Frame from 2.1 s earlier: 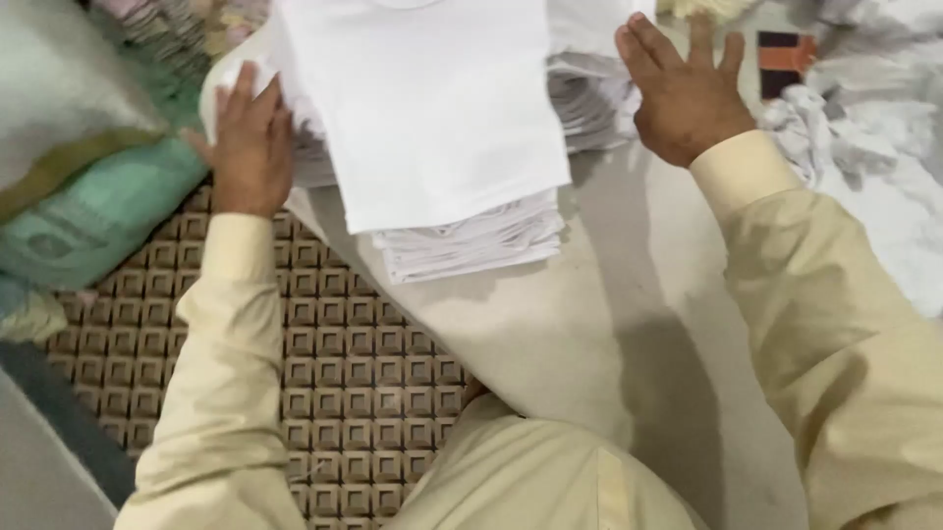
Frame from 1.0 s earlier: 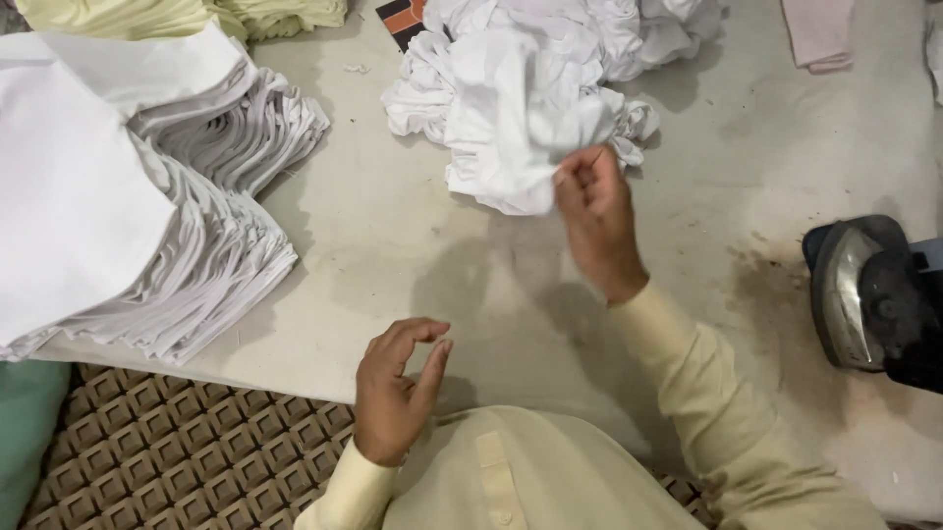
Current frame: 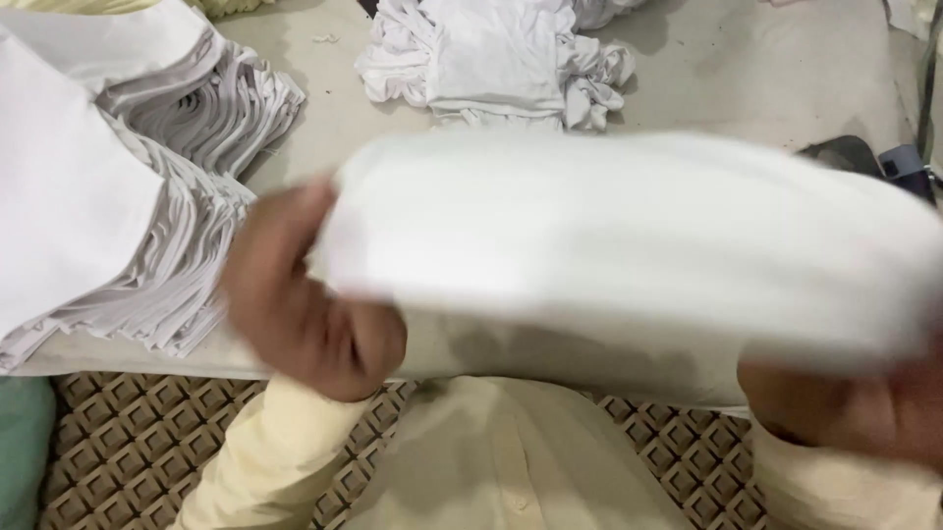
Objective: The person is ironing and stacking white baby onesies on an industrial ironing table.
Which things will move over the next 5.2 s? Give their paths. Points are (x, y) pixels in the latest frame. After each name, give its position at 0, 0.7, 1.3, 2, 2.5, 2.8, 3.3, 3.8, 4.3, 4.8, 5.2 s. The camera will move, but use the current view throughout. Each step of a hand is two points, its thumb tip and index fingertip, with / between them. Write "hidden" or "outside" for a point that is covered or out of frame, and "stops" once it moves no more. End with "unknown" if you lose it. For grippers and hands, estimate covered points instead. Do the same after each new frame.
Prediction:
white long-sleeved baby shirt: (604, 236) (574, 140) (536, 260) (525, 267) (523, 266) (522, 272) (530, 267) (540, 268) stops
left hand: (382, 234)/(367, 199) (457, 215)/(466, 192) (431, 210)/(438, 186) (363, 231)/(353, 251) (367, 252)/(352, 243) (371, 268)/(327, 243) (516, 249)/(486, 202) (533, 269)/(541, 257) (548, 204)/(549, 200) (550, 201)/(543, 179) (546, 198)/(546, 188)
right hand: (751, 211)/(793, 169) (695, 209)/(682, 182) (600, 210)/(572, 183) (499, 224)/(488, 210) (499, 213)/(499, 209) (499, 229)/(483, 219) (487, 376)/(490, 371) (664, 271)/(698, 229) (689, 206)/(699, 183) (685, 213)/(683, 182) (687, 216)/(682, 193)

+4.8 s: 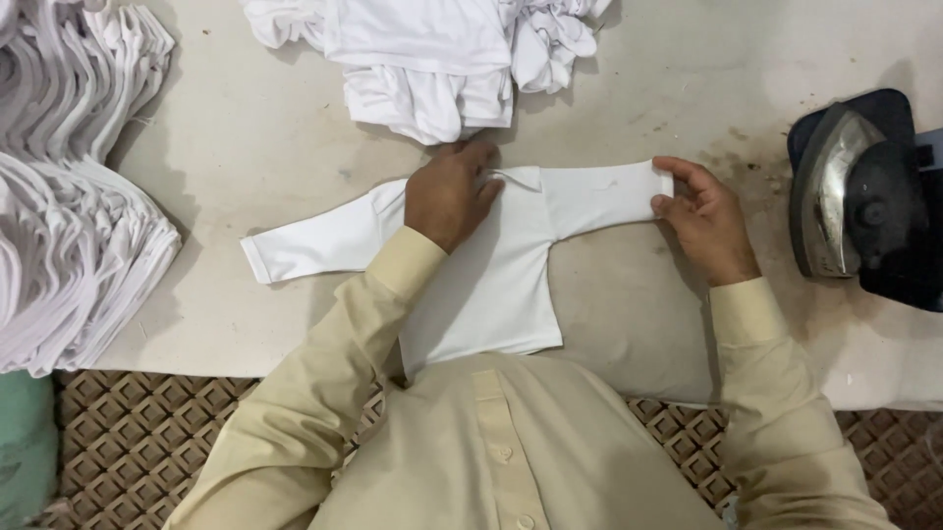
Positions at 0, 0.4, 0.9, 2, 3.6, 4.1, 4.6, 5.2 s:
left hand: (492, 186)/(487, 156) (491, 179)/(490, 168) (560, 227)/(530, 174) stops
right hand: (655, 202)/(658, 161) (659, 203)/(657, 172) (615, 209)/(631, 172) (573, 215)/(604, 164) unknown

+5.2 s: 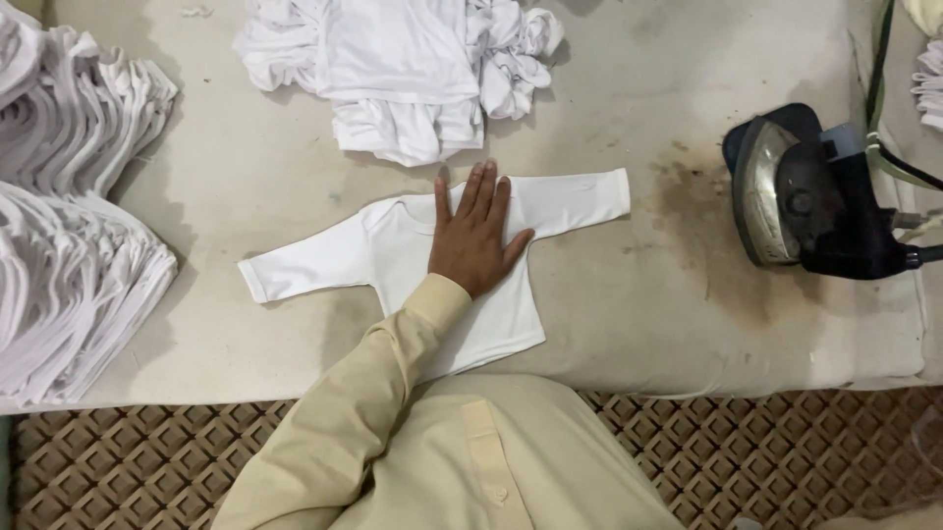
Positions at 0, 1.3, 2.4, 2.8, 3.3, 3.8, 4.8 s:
white long-sleeved baby shirt: (454, 274) (454, 274) (454, 274) (454, 274) (458, 277) (460, 283) (435, 306)
black and silver steam iron: (813, 199) (813, 199) (811, 196) (726, 217) (530, 215) (516, 216) (356, 259)
left hand: (535, 229)/(508, 181) (538, 232)/(512, 183) (538, 232)/(510, 183) (535, 234)/(506, 181) (546, 361)/(541, 341) (532, 356)/(530, 345) (261, 298)/(248, 268)
right hand: (799, 344)/(751, 342) outside/(874, 343) (790, 143)/(833, 124) (711, 199)/(724, 175) (490, 187)/(503, 181) (462, 167)/(479, 147) (355, 270)/(340, 239)

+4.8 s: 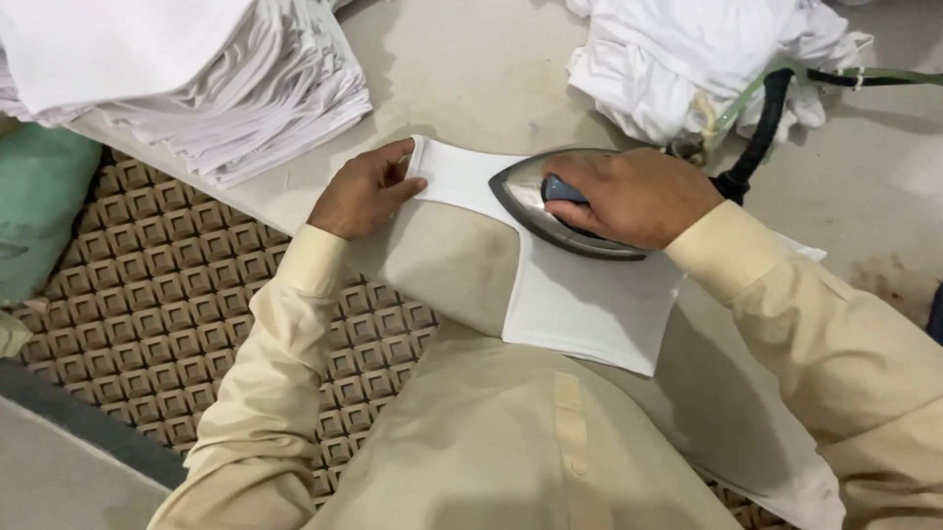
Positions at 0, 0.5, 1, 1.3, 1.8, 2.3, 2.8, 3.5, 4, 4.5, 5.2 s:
white long-sleeved baby shirt: (589, 280) (606, 284) (606, 284) (606, 284) (606, 284) (606, 284) (528, 249) outside outside stops
white long-sleeved baby shirt: (693, 37) (693, 37) (693, 37) (693, 37) (693, 37) (693, 37) (693, 37) (693, 37) (693, 37) outside (571, 293)
black and silver steam iron: (589, 203) (482, 207) (594, 211) (609, 348) (712, 417) outside outside stops
left hand: (418, 180)/(418, 145) (394, 157)/(369, 141) (427, 176)/(385, 146) (427, 176)/(387, 149) (429, 174)/(389, 149) (427, 162)/(385, 138) (286, 115)/(288, 122) outside outside (301, 321)/(305, 309) (518, 291)/(532, 288)
right hand: (553, 208)/(549, 169) (428, 188)/(444, 161) (566, 156)/(596, 132) (568, 383)/(558, 334) (725, 392)/(712, 371) outside (695, 238)/(705, 216) outside (492, 205)/(496, 168) (734, 71)/(734, 65) (602, 325)/(623, 268)

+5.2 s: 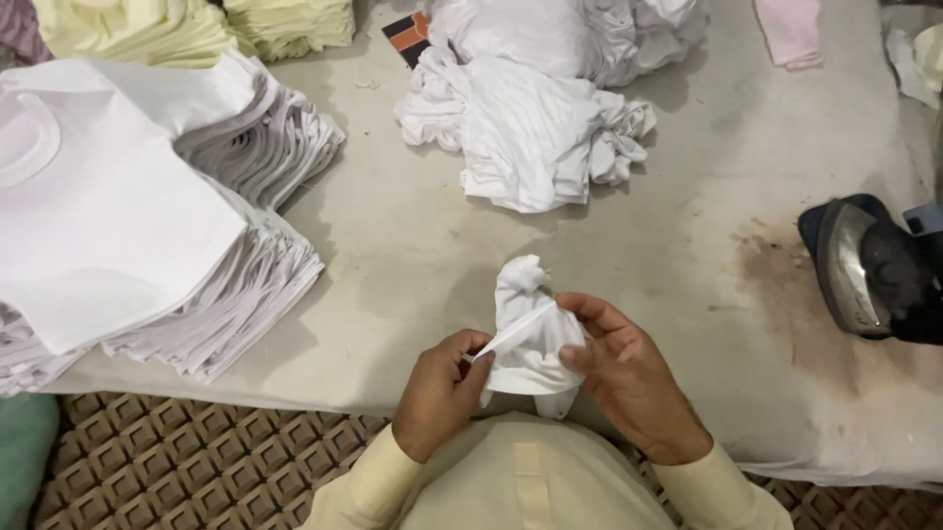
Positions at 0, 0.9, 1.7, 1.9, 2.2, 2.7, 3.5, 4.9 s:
white long-sleeved baby shirt: (530, 339) (526, 349) (552, 316) (584, 220) (557, 312) (555, 316) (554, 317) (563, 317)
left hand: (491, 356)/(503, 352) (458, 387)/(457, 360) (437, 295)/(460, 275) (473, 296)/(492, 264) (511, 395)/(512, 370) (438, 229)/(432, 226) (401, 279)/(386, 271) (556, 322)/(562, 311)
right hand: (561, 349)/(557, 303) (627, 376)/(608, 348) (711, 332)/(689, 305) (727, 299)/(707, 276) (649, 403)/(637, 368) (645, 230)/(631, 204) (532, 238)/(533, 239) (688, 315)/(709, 294)

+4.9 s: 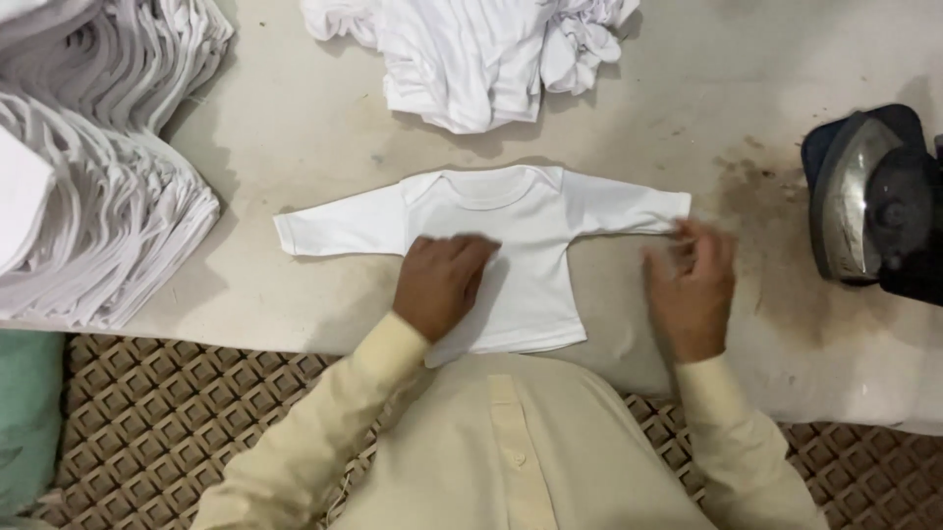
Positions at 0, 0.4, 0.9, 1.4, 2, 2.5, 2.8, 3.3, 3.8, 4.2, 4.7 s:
white long-sleeved baby shirt: (498, 258) (512, 254) (514, 246) (507, 245) (500, 244) (500, 244) (500, 244) (493, 255) (475, 274) (474, 264) (461, 300)
black and silver steam iron: (884, 206) (884, 206) (884, 206) (884, 206) (884, 206) (899, 207) (694, 221) (554, 182) (508, 200) (431, 198) (388, 259)
left hand: (489, 264)/(497, 251) (526, 186)/(531, 170) (531, 167)/(513, 165) (535, 167)/(541, 154) (591, 221)/(571, 162) (589, 220)/(570, 157) (582, 227)/(564, 164) (573, 332)/(579, 338) (286, 233)/(272, 227) (294, 245)/(290, 219) (267, 245)/(236, 241)
right hand: (641, 258)/(669, 234) (682, 197)/(696, 167) (696, 196)/(694, 164) (690, 195)/(689, 172) (633, 203)/(675, 162) (929, 142)/outside (691, 200)/(691, 173) (513, 133)/(540, 119) (481, 190)/(473, 147) (385, 223)/(360, 187) (321, 268)/(322, 232)

